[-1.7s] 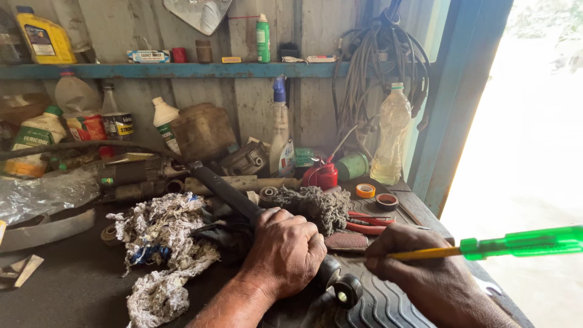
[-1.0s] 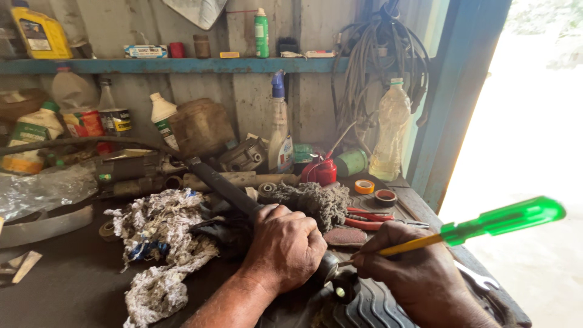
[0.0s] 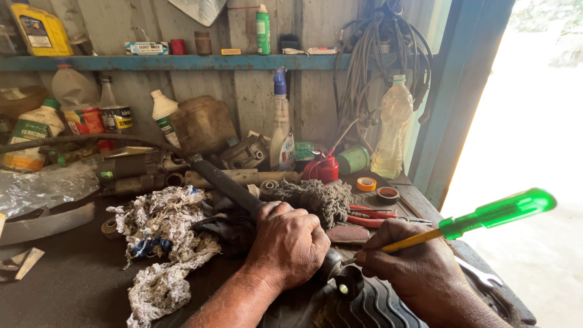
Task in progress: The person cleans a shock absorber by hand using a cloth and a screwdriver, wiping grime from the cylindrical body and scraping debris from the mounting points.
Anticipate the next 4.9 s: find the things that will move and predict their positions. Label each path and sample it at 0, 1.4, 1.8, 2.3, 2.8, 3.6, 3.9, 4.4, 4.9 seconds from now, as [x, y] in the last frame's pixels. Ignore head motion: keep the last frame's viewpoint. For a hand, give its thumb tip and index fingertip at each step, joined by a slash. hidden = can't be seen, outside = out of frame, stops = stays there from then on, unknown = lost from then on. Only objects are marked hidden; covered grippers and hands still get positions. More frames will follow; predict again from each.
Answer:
green-handled screwdriver with yellow shaft: [448, 230] [453, 230] [447, 228] [449, 226] [450, 230] [449, 227] [452, 224] [449, 228] [448, 213]
black shock absorber: [266, 216] [266, 215] [267, 215] [267, 215] [267, 215] [268, 216] [267, 216] [268, 216] [256, 228]
left hand: [320, 230]/[311, 241] [320, 230]/[310, 242] [321, 230]/[311, 242] [320, 230]/[311, 240] [320, 231]/[311, 241] [319, 229]/[313, 241] [320, 230]/[313, 241] [336, 234]/[318, 235] [343, 225]/[321, 246]

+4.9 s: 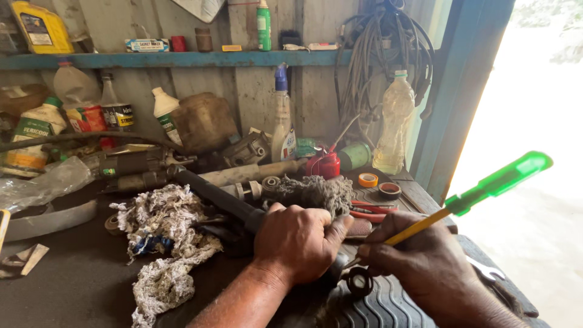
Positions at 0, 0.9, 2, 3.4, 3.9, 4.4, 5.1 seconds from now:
green-handled screwdriver with yellow shaft: [454, 207] [445, 211] [458, 214] [451, 215] [438, 212] [466, 200] [446, 206]
left hand: [348, 219]/[326, 240] [339, 206]/[319, 225] [336, 207]/[319, 225] [333, 209]/[317, 227] [344, 228]/[326, 231] [345, 214]/[325, 232] [345, 212]/[324, 232]
right hand: [362, 249]/[370, 247] [360, 254]/[377, 259] [364, 243]/[376, 249] [361, 252]/[371, 252] [352, 251]/[369, 253] [369, 229]/[383, 241] [364, 253]/[377, 258]

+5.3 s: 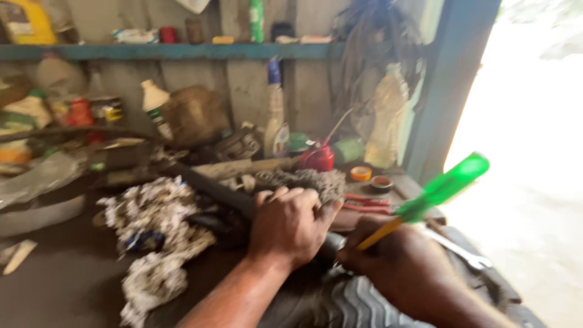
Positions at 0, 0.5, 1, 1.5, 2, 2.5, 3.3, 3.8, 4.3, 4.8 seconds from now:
green-handled screwdriver with yellow shaft: [410, 212] [450, 185] [417, 194] [420, 195] [416, 191] [425, 189] [427, 199] [422, 187] [438, 208] [460, 218]
left hand: [340, 202]/[315, 216] [333, 212]/[318, 223] [332, 213]/[318, 222] [330, 218]/[318, 226] [328, 215]/[314, 224] [329, 213]/[314, 224] [332, 215]/[316, 224] stops
right hand: [340, 255]/[351, 250] [361, 224]/[370, 228] [349, 232]/[366, 235] [351, 236]/[370, 241] [347, 232]/[367, 236] [348, 227]/[368, 238] [345, 232]/[367, 240] [348, 235]/[360, 249] [354, 244]/[373, 250] [352, 236]/[364, 245]

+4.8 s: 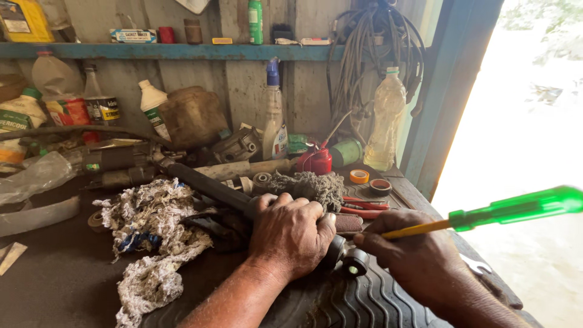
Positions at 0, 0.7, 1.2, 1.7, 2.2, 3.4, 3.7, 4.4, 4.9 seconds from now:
green-handled screwdriver with yellow shaft: [460, 221] [450, 210] [455, 224] [454, 215] [456, 212] [451, 219] [451, 216] [448, 217] [455, 213]
right hand: [351, 239]/[363, 248] [352, 231]/[361, 244] [351, 229]/[357, 241] [355, 238]/[363, 238] [359, 235]/[364, 236] [352, 234]/[355, 235] [353, 234]/[353, 233] [352, 236]/[360, 231] [351, 236]/[355, 232]

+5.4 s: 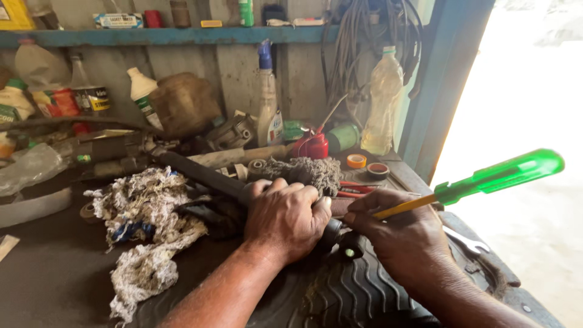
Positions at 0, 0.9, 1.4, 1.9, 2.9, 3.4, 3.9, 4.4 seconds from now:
green-handled screwdriver with yellow shaft: [445, 194] [445, 194] [454, 190] [452, 191] [441, 193] [456, 185] [394, 164] [360, 194]
black shock absorber: [252, 196] [249, 197] [249, 204] [250, 210] [249, 211] [243, 209] [241, 206] [239, 205]
left hand: [328, 199]/[312, 209] [321, 192]/[294, 211] [322, 189]/[301, 198] [327, 192]/[307, 214] [327, 191]/[304, 217] [324, 188]/[304, 210] [322, 189]/[300, 212] [295, 162]/[280, 184]
right hand: [347, 217]/[357, 218] [346, 219]/[350, 217] [348, 216]/[355, 218] [347, 218]/[351, 219] [341, 226]/[348, 228] [350, 213]/[353, 215] [373, 213]/[385, 215] [374, 222]/[381, 225]

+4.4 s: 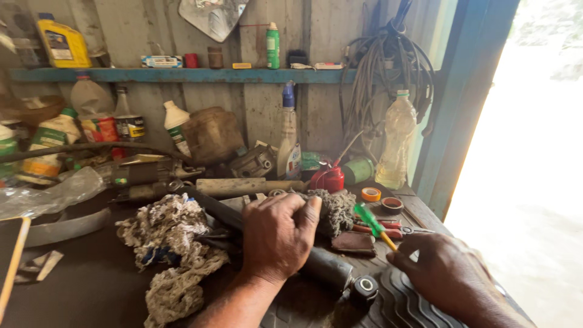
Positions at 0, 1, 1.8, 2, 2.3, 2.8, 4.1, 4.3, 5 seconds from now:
green-handled screwdriver with yellow shaft: [378, 230] [390, 238] [382, 235] [383, 234] [379, 234] [373, 234] stops
black shock absorber: [269, 237] [262, 230] [278, 241] [253, 232] [267, 238] [262, 242] [262, 236] [261, 238] [258, 241]
dirty white stringy rag: [174, 293] [335, 280] [352, 281] [316, 253] [343, 279] [335, 313] [334, 305] [332, 308] [327, 311]
left hand: [319, 198]/[304, 218] [318, 291]/[315, 268] [350, 244]/[346, 238] [304, 213]/[293, 197] [332, 234]/[341, 246] [299, 294]/[327, 262] [299, 281]/[313, 263] stops
right hand: [392, 259]/[400, 262] [391, 251]/[393, 246] [380, 258]/[385, 253] [383, 251]/[389, 246] [346, 275]/[350, 215] [347, 295]/[352, 291] [358, 275]/[350, 255] [357, 274]/[349, 265] [339, 281]/[363, 285]

